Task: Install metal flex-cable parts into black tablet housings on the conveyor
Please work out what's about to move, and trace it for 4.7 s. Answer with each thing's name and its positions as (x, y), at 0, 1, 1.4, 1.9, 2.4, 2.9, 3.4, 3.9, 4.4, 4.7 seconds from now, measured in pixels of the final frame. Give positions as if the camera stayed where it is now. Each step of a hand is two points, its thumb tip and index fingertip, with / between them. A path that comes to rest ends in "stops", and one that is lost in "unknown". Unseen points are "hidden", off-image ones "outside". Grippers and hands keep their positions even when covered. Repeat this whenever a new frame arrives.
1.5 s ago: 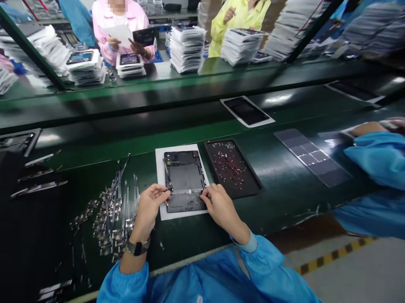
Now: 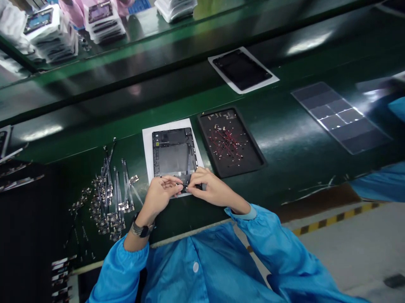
black tablet housing on white sheet: (173, 158) (173, 158) (173, 158) (173, 158) (173, 158) (173, 159) (169, 150) (132, 110) (119, 116) (119, 116)
black tablet housing on white sheet: (242, 69) (242, 69) (242, 69) (242, 69) (242, 69) (242, 69) (242, 69) (242, 69) (203, 50) (203, 58)
flex cable with metal connector: (188, 166) (189, 167) (189, 167) (190, 168) (129, 120) stops
left hand: (186, 187)/(183, 184) (188, 187)/(185, 184) (188, 188)/(185, 185) (188, 188)/(185, 185) (169, 169)/(171, 170) (153, 131)/(155, 130) (149, 112)/(151, 113) (119, 77)/(115, 73) (205, 105)/(204, 104) (202, 105)/(201, 102)
right hand: (187, 188)/(188, 194) (189, 189)/(192, 196) (188, 188)/(190, 194) (188, 188)/(190, 193) (188, 180)/(182, 175) (195, 175)/(189, 174) (200, 170)/(193, 173) (206, 166)/(196, 165) (208, 163)/(201, 158) (212, 162)/(204, 158)

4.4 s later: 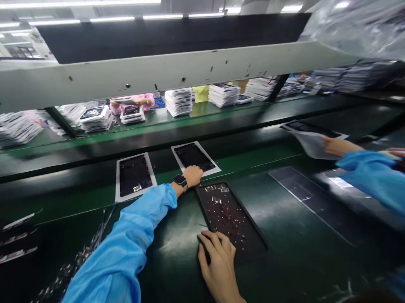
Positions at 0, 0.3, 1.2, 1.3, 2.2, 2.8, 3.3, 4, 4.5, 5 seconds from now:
black tablet housing on white sheet: (194, 157) (193, 159) (168, 272) (168, 272) (172, 258) stops
flex cable with metal connector: hidden hidden hidden hidden (116, 217) (188, 240) (197, 251) (198, 257) (199, 259) (201, 264)
left hand: (200, 178)/(199, 177) (197, 178)/(196, 175) outside outside (93, 262)/(89, 255) (168, 290)/(163, 283) (188, 295)/(180, 287) (194, 300)/(184, 294) (192, 301)/(183, 294) (194, 302)/(185, 297)
right hand: (204, 244)/(196, 236) (208, 242)/(200, 235) outside/(195, 301) outside/(195, 302) (195, 283)/(195, 284) (190, 285)/(190, 294) (191, 296)/outside (193, 302)/outside (191, 300)/outside (191, 301)/outside

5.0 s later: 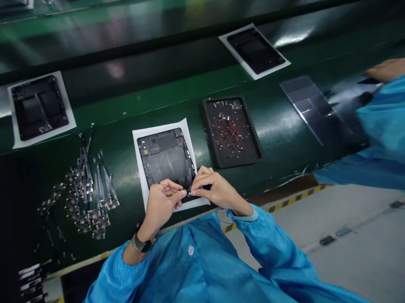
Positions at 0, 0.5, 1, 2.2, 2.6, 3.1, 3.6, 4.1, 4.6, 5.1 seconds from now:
black tablet housing on white sheet: (168, 165) (168, 165) (172, 170) (122, 90) stops
flex cable with metal connector: (189, 173) (128, 90) stops
left hand: (190, 192)/(181, 190) (157, 176)/(159, 176) (146, 135)/(145, 137) (54, 8)/(61, 20) (98, 219)/(98, 209) (105, 202)/(95, 186) (76, 217)/(72, 208) (94, 208)/(100, 207) (120, 212)/(124, 204) (126, 200)/(125, 187)
right hand: (187, 191)/(189, 196) (194, 181)/(189, 181) (203, 177)/(197, 177) (242, 136)/(236, 131) (210, 132)/(211, 133) (213, 123)/(219, 125) (207, 129)/(217, 123) (217, 124)/(218, 122) (228, 113)/(226, 114) (235, 117)/(234, 115)

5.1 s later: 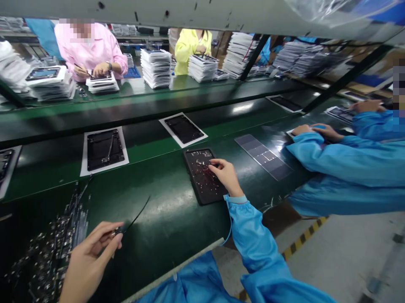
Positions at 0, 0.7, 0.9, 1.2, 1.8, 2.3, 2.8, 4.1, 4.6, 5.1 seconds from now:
flex cable with metal connector: (135, 218) (131, 224) (134, 225) (128, 225) (124, 227) (147, 229) (148, 222) (152, 243) stops
left hand: (124, 236)/(123, 225) (110, 240)/(110, 234) (111, 237)/(111, 234) (108, 238)/(109, 234) (102, 237)/(108, 235) (134, 213)/(135, 208) (135, 205)/(134, 200) (155, 217)/(160, 215) (155, 218)/(160, 215) (155, 220)/(157, 218)
right hand: (208, 164)/(208, 162) (192, 166)/(193, 166) (193, 165)/(193, 168) (192, 164)/(192, 164) (194, 158)/(196, 159) (190, 166)/(192, 167) (203, 153)/(205, 155) (159, 217)/(161, 218) stops

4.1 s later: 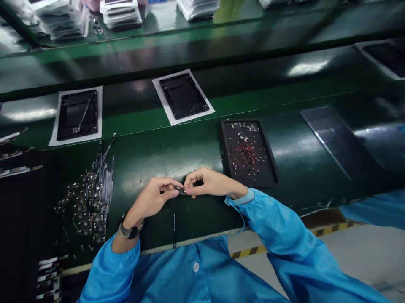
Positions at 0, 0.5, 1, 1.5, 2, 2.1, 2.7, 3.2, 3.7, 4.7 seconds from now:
black tablet housing on white sheet: (183, 96) (183, 96) (183, 96) (183, 96) (159, 100) (159, 101) (151, 103) (171, 169) (174, 176) (178, 172)
flex cable with metal connector: (175, 216) (174, 217) (175, 218) (173, 207) (144, 159) (136, 152) (121, 152) (122, 145) (161, 161) (189, 168)
left hand: (180, 192)/(184, 189) (180, 192)/(184, 190) (180, 194)/(182, 193) (173, 185)/(173, 179) (123, 161)/(120, 157) (121, 161)/(118, 156) (115, 163)/(111, 150) (119, 171)/(116, 166) (164, 177)/(160, 173) (186, 190)/(187, 186)
right hand: (185, 194)/(186, 194) (183, 194)/(186, 196) (183, 195)/(186, 196) (187, 184)/(185, 180) (180, 107)/(188, 107) (180, 105)/(187, 105) (165, 102)/(171, 102) (198, 181)/(201, 184) (191, 195)/(187, 195) (194, 190)/(193, 194)

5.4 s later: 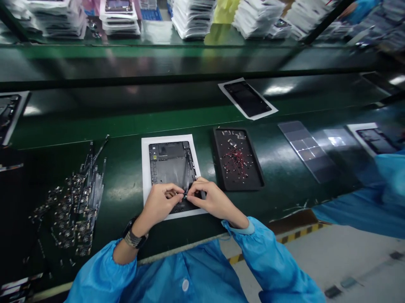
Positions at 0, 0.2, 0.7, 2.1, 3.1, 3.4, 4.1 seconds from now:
black tablet housing on white sheet: (173, 175) (173, 175) (173, 175) (170, 177) (118, 117) stops
black tablet housing on white sheet: (247, 98) (247, 98) (247, 98) (247, 98) (247, 98) (269, 65) (259, 76)
flex cable with metal connector: (187, 174) (186, 175) (186, 179) (121, 114) stops
left hand: (183, 195)/(185, 195) (183, 196)/(185, 195) (185, 197)/(186, 196) (157, 143)/(158, 142) (205, 102)/(201, 104) (237, 117)/(233, 112) (235, 117)/(233, 111)
right hand: (187, 196)/(188, 201) (186, 196)/(188, 201) (185, 196)/(189, 201) (207, 177)/(201, 177) (219, 168)/(211, 169) (221, 169)/(213, 168) (223, 169)/(214, 170)

